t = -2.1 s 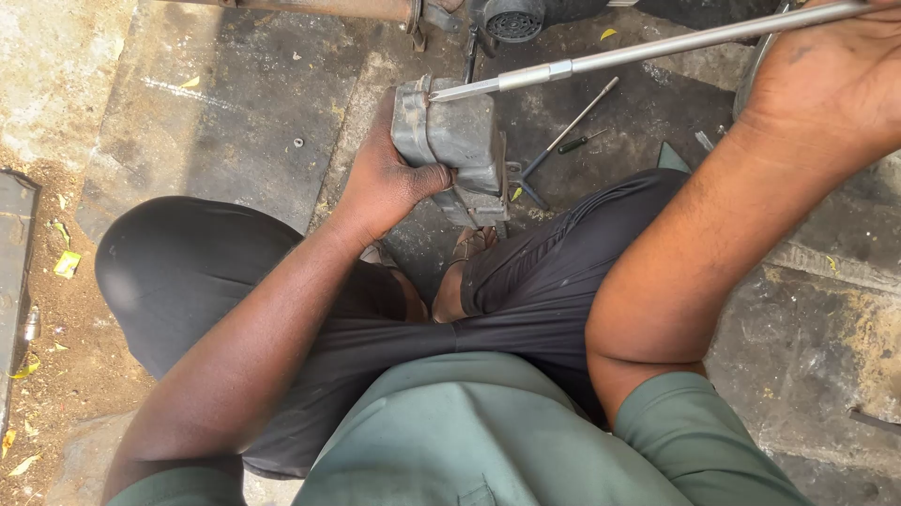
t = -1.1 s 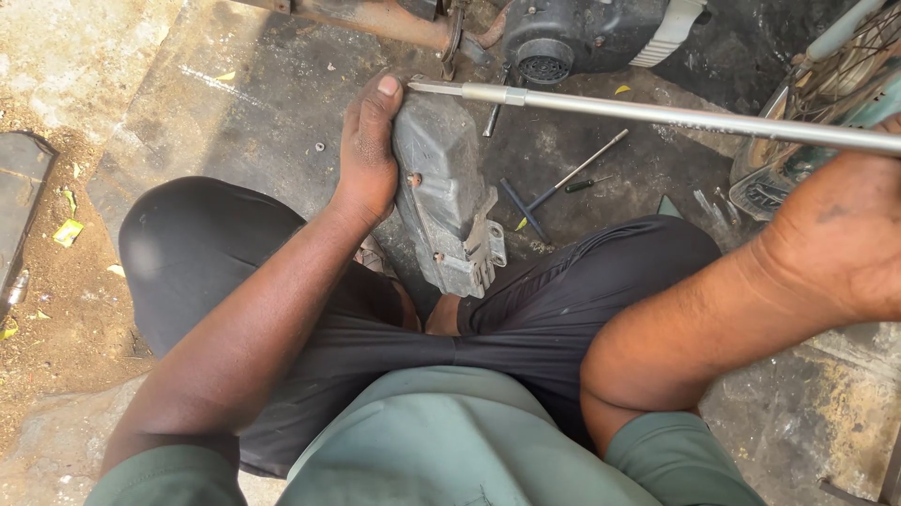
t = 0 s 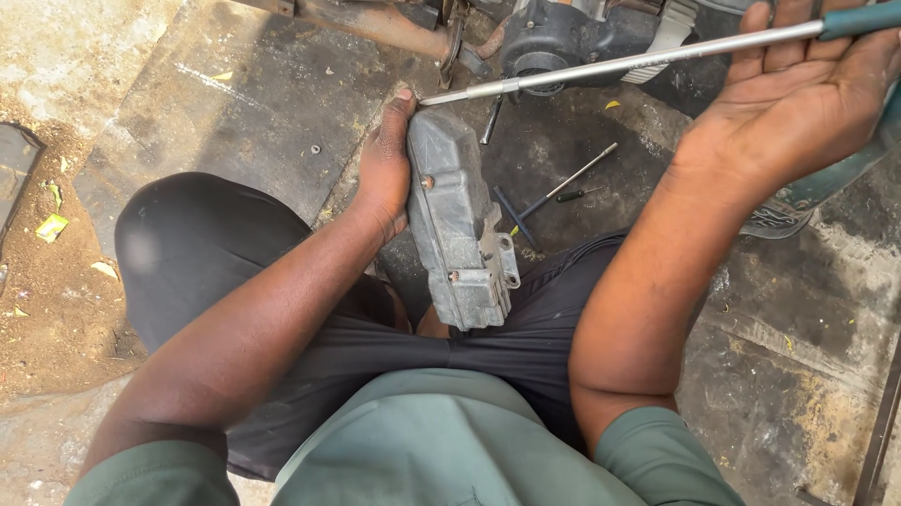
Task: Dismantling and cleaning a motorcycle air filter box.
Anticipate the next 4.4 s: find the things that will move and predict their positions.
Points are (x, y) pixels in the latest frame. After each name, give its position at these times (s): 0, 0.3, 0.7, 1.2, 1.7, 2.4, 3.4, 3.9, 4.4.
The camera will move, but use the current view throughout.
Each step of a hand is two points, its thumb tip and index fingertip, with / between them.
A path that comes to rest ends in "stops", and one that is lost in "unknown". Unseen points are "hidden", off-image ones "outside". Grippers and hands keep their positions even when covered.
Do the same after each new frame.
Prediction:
grey plastic air filter box: (458, 218) (456, 217) (456, 214) (453, 201) (448, 190) (446, 173) (409, 125) (338, 97) (373, 69)
long screwdriver with teal T-handle: (662, 58) (653, 53) (652, 51) (643, 49) (631, 47) (624, 41) (620, 39) (678, 48) (728, 56)
left hand: (398, 93)/(430, 112) (401, 95)/(431, 117) (404, 96)/(433, 117) (395, 96)/(421, 111) (385, 90)/(410, 109) (388, 89)/(404, 102) (366, 69)/(365, 54) (450, 140)/(433, 77) (306, 23)/outside
right hand: outside (874, 32)/outside (868, 25)/outside (837, 17)/outside (870, 1)/outside (862, 12)/(829, 5) (796, 14)/(785, 15) unknown

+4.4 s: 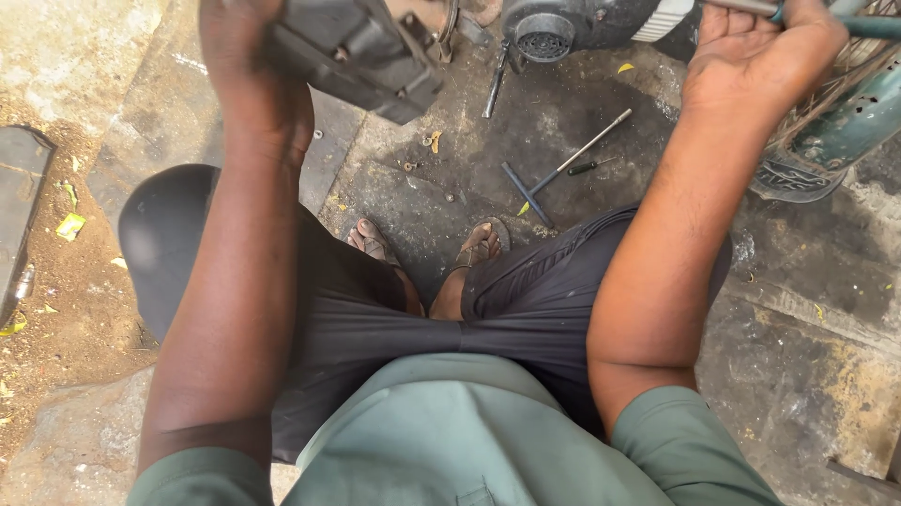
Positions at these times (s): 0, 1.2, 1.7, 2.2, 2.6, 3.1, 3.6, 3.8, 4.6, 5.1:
grey plastic air filter box: (349, 49) (437, 76) (437, 86) (358, 48) (374, 34) (376, 39) (372, 38) (370, 44) (385, 55) (417, 70)
long screwdriver with teal T-handle: (739, 6) (477, 156) (481, 158) (642, 75) (640, 57) (646, 62) (649, 35) (654, 33) (670, 81) (675, 108)
left hand: (271, 4)/outside (383, 51)/(401, 58) (421, 84)/(450, 93) (315, 41)/(343, 8) (381, 61)/(337, 3) (386, 67)/(326, 7) (370, 55)/(325, 7) (385, 65)/(323, 7) (405, 71)/(345, 19) (430, 78)/(392, 40)
right hand: outside (528, 13)/(506, 13) outside outside outside (881, 4)/outside outside outside outside outside

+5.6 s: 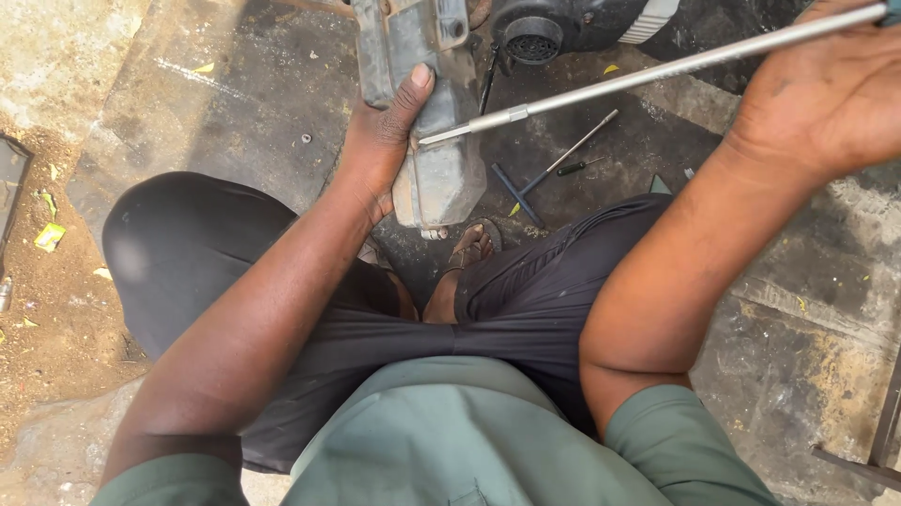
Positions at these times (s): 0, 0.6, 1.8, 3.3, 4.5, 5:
grey plastic air filter box: (427, 98) (430, 100) (436, 105) (443, 94) (465, 117) (448, 112)
long screwdriver with teal T-handle: (645, 83) (622, 51) (642, 68) hidden hidden (692, 53)
left hand: (424, 81)/(420, 69) (430, 81)/(399, 72) (450, 90)/(416, 75) (432, 99)/(405, 64) (450, 98)/(453, 81) (440, 95)/(418, 54)

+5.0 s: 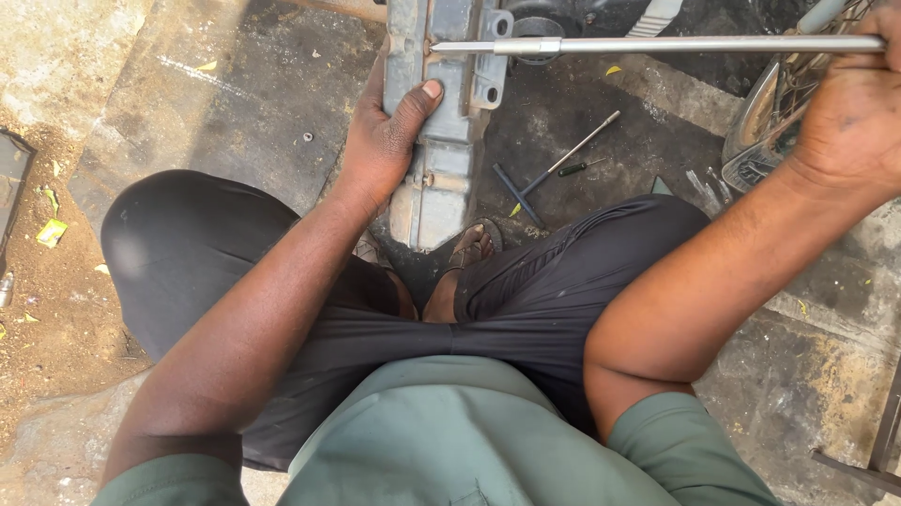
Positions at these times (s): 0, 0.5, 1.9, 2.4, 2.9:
grey plastic air filter box: (443, 105) (481, 187) (486, 191) (494, 194) (493, 190)
long screwdriver with teal T-handle: (690, 45) (711, 78) (698, 63) (700, 65) (703, 81)
left hand: (435, 88)/(413, 47) (480, 135)/(485, 156) (474, 138)/(486, 158) (481, 143)/(478, 158) (488, 153)/(485, 149)
right hand: outside outside outside/(872, 13) outside/(897, 29) outside/(889, 69)

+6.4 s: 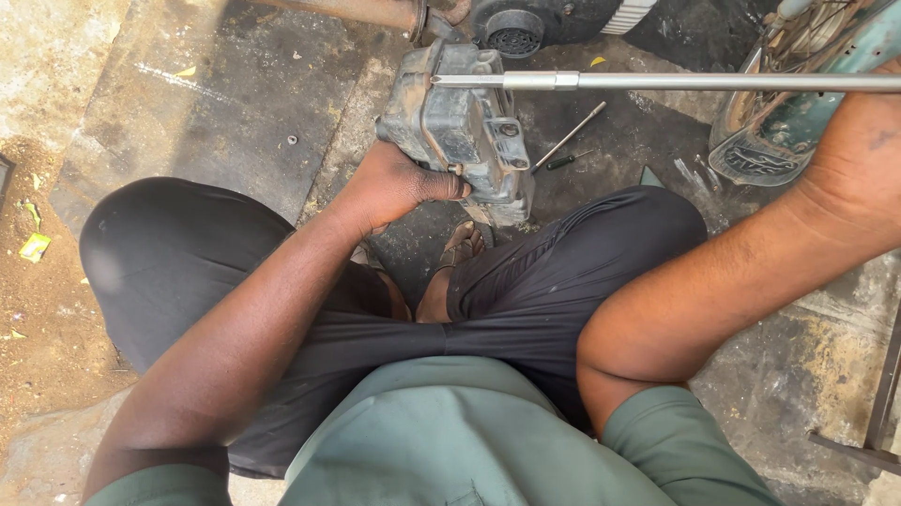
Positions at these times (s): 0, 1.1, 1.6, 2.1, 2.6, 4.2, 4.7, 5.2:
grey plastic air filter box: (459, 129) (320, 73) (179, 83) (194, 126) (210, 136) (430, 181) stops
long screwdriver with teal T-handle: (690, 82) hidden (393, 159) (408, 223) (410, 222) hidden hidden (599, 6)
left hand: (462, 195)/(459, 156) (286, 97)/(310, 25) (57, 2)/outside (142, 89)/(169, 29) (163, 99)/(196, 43) (352, 61)/(407, 84) (350, 69)/(403, 97) (363, 73)/(408, 106)

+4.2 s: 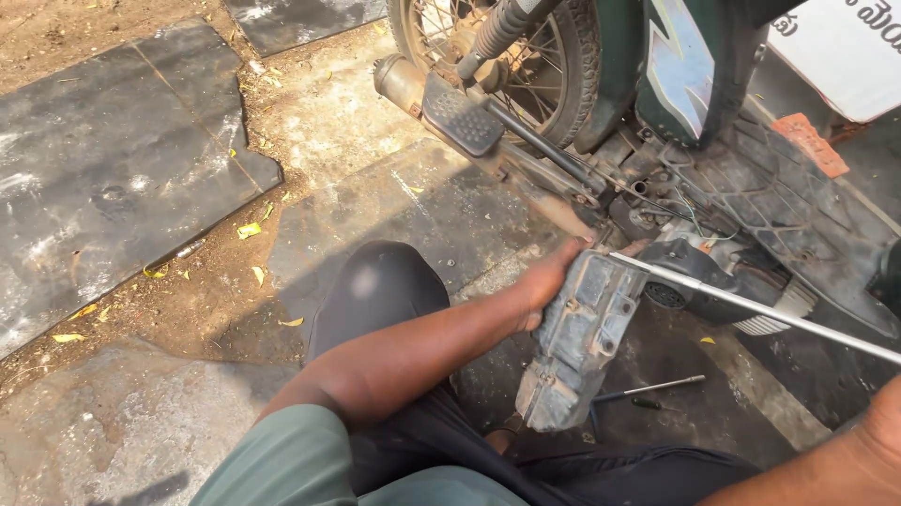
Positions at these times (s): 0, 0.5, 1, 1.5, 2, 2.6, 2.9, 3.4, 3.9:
grey plastic air filter box: (580, 337) (574, 338) (576, 342) (566, 325) (573, 321) (573, 306) (579, 296) stops
long screwdriver with teal T-handle: hidden hidden (747, 302) (769, 297) (772, 295) (717, 258) (685, 253) (643, 246) (644, 243)
left hand: (584, 237)/(604, 269) (577, 240)/(591, 274) (582, 247)/(590, 281) (566, 233)/(581, 263) (576, 229)/(579, 260) (571, 219)/(577, 245) (584, 214)/(585, 241) (580, 218)/(592, 241) (577, 216)/(587, 238)

